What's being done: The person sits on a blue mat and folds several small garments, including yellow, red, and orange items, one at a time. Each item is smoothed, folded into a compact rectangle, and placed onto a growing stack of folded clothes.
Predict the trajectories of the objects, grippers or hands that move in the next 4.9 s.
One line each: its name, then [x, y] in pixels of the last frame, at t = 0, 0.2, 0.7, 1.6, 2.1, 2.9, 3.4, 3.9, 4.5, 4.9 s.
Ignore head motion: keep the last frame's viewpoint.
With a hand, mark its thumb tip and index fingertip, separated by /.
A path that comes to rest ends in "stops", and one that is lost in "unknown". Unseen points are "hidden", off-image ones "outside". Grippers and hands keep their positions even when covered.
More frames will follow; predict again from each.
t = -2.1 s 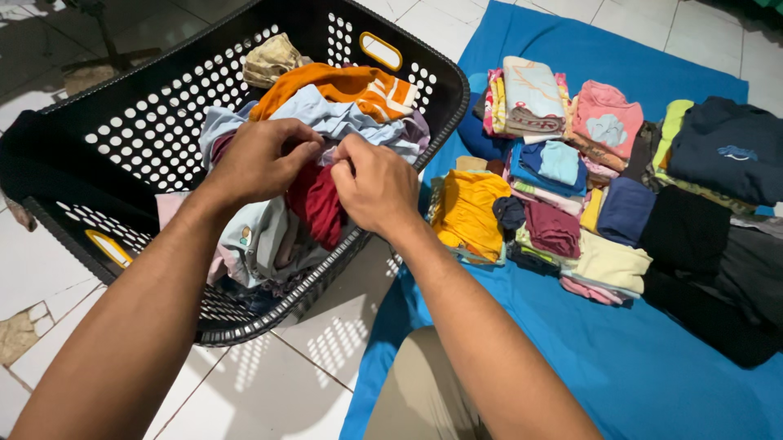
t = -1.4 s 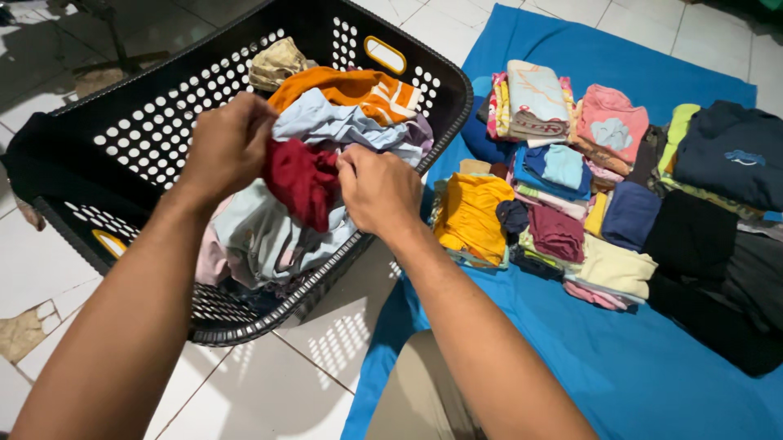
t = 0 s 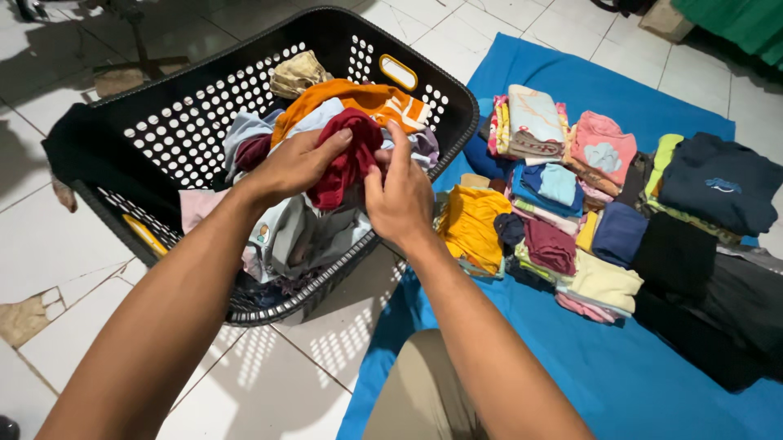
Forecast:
red shorts with unicorn print: [347, 154] [351, 146] [451, 168] [584, 363] [560, 334] [580, 351] [603, 353] [580, 375] [571, 363] [588, 372]
left hand: [348, 139]/[354, 153] [349, 150]/[335, 119] [529, 204]/[520, 199] [580, 343]/[575, 357] [547, 317]/[548, 307] [527, 311]/[517, 284] [540, 351]/[578, 324] [567, 367]/[569, 332] [556, 327]/[568, 326] [566, 337]/[578, 341]
right hand: [372, 169]/[393, 122] [381, 169]/[386, 144] [506, 286]/[501, 264] [579, 363]/[584, 343] [606, 349]/[601, 336] [655, 372]/[643, 365] [633, 402]/[647, 341] [612, 360]/[609, 341] [597, 358]/[586, 343] [631, 361]/[611, 343]

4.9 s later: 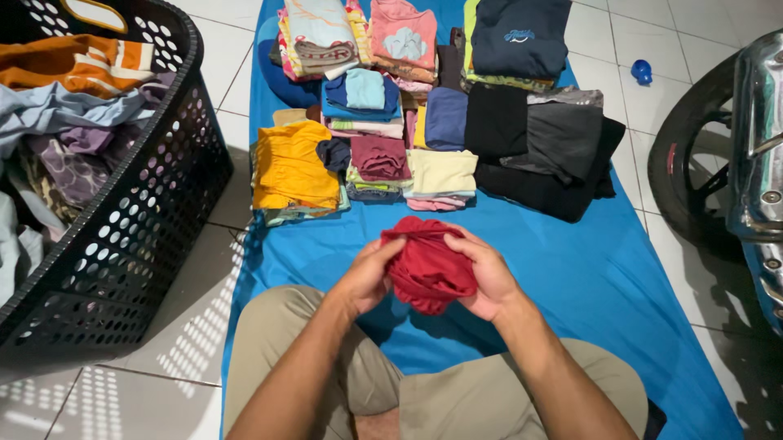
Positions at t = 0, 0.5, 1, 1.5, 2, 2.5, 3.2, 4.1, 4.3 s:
red shorts with unicorn print: [427, 263] [401, 258] [437, 254] [437, 242] [412, 261] [424, 263] [428, 274] [426, 275] [421, 275]
left hand: [403, 239]/[418, 237] [376, 224]/[410, 224] [395, 259]/[394, 243] [362, 227]/[378, 218] [406, 283]/[422, 257] [392, 250]/[397, 238] [405, 251]/[413, 245] [396, 240]/[402, 230] [395, 233]/[402, 225]
right hand: [451, 237]/[435, 228] [445, 238]/[425, 231] [499, 217]/[486, 214] [536, 210]/[522, 208] [416, 278]/[444, 203] [434, 256]/[429, 239] [446, 240]/[439, 233] [439, 250]/[425, 238] [440, 241]/[434, 231]

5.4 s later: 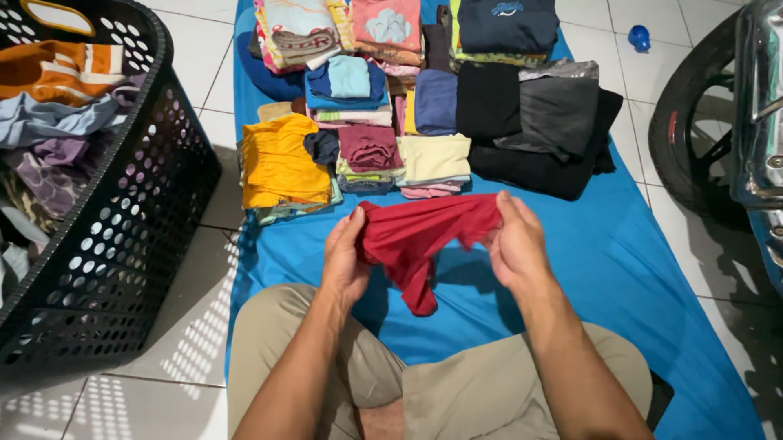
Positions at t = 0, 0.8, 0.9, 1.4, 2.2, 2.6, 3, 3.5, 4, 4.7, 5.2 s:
red shorts with unicorn print: [416, 238] [405, 238] [405, 252] [418, 253] [418, 254] [416, 247] [413, 255] [411, 262] [408, 266] [426, 235] [413, 228]
left hand: [359, 209]/[371, 212] [352, 213]/[368, 204] [389, 238]/[398, 219] [405, 260]/[412, 233] [400, 247]/[395, 237] [373, 239]/[369, 220] [378, 250]/[386, 236] [373, 247]/[384, 227] [386, 248]/[394, 247] [353, 229]/[347, 212] [350, 211]/[358, 201]
right hand: [503, 193]/[489, 193] [474, 205]/[481, 189] [438, 221]/[439, 203] [431, 225]/[424, 213] [435, 223]/[443, 216] [478, 210]/[476, 202] [472, 236]/[449, 229] [474, 246]/[465, 253] [460, 252]/[474, 253] [468, 204]/[485, 186] [467, 196]/[482, 193]

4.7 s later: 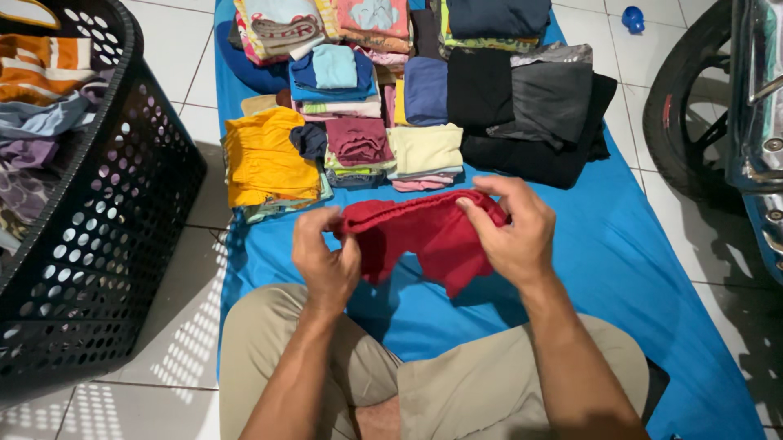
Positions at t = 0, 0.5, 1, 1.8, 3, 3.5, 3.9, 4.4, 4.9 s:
red shorts with unicorn print: [420, 235] [406, 227] [413, 231] [410, 234] [399, 245] [392, 246] [404, 249] [408, 243] [443, 224]
left hand: [345, 229]/[338, 212] [341, 210]/[349, 199] [354, 222]/[357, 198] [359, 221]/[364, 205] [353, 231]/[366, 226] [352, 233]/[368, 223] [387, 244]/[387, 233] [371, 220]/[354, 210] [413, 244]/[429, 258]
right hand: [463, 201]/[480, 183] [462, 193]/[477, 189] [459, 199]/[473, 200] [432, 242]/[440, 204] [412, 259]/[419, 218] [411, 253]/[416, 236] [418, 241]/[428, 234] [433, 235]/[426, 237] [464, 212]/[444, 199]

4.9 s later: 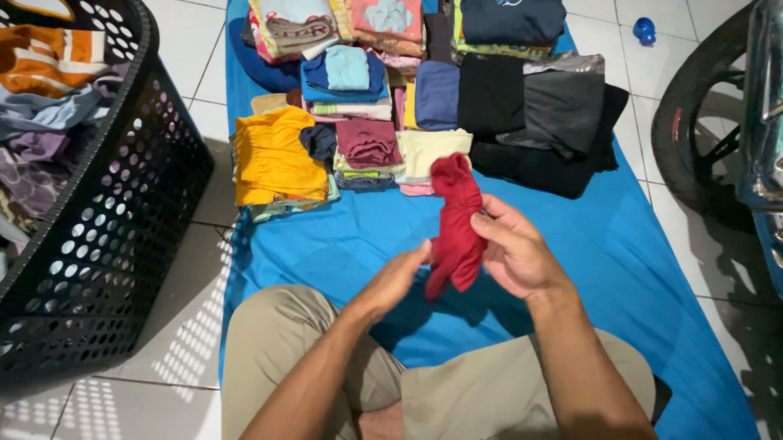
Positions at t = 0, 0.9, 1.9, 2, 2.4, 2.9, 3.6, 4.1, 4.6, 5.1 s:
red shorts with unicorn print: [458, 229] [428, 223] [434, 246] [432, 249] [425, 232] [424, 227] [422, 229] [427, 229] [477, 251] [455, 255]
left hand: [424, 246]/[438, 261] [397, 255]/[374, 188] [381, 231]/[366, 204] [379, 231]/[363, 203] [368, 231]/[355, 184] [359, 226]/[369, 209] [355, 220]/[349, 191] [362, 219]/[363, 200] [403, 252]/[410, 240] [412, 252]/[396, 206]
right hand: [480, 217]/[460, 203] [488, 203]/[475, 187] [484, 210]/[460, 196] [480, 213]/[462, 192] [497, 234]/[485, 245] [488, 233]/[501, 225] [476, 218]/[474, 191] [492, 212]/[491, 205] [506, 208]/[498, 201] [510, 235]/[512, 231]

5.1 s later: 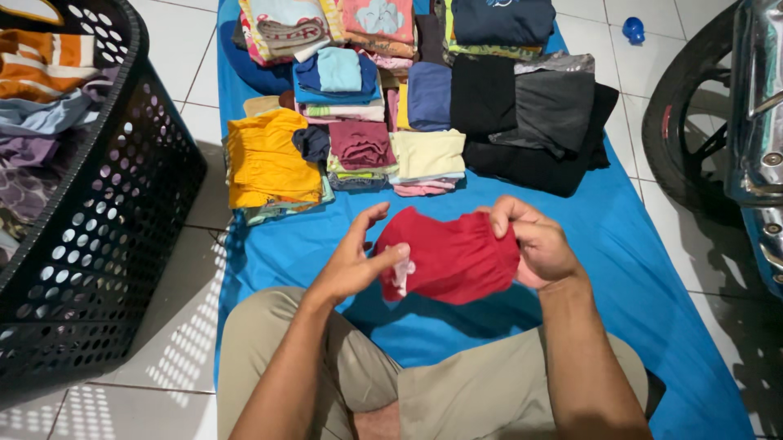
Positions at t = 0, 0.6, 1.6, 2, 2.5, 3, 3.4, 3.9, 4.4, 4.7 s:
red shorts with unicorn print: [448, 255] [419, 257] [413, 248] [417, 230] [423, 246] [442, 232] [415, 262] stops
left hand: [405, 253]/[389, 208] [369, 221]/[369, 227] [356, 217]/[356, 214] [355, 212]/[349, 207] [369, 236]/[360, 233] [379, 231]/[367, 235] [367, 236]/[354, 234] [418, 312]/[413, 285] [399, 319]/[392, 297] [389, 312]/[390, 291]
right hand: [501, 235]/[503, 231] [489, 236]/[486, 229] [470, 267]/[450, 260] [483, 239]/[476, 243] [469, 243]/[480, 220] [496, 216]/[491, 186] [463, 227]/[470, 192] [472, 230]/[474, 208] [462, 243]/[478, 228] [464, 234]/[474, 232]

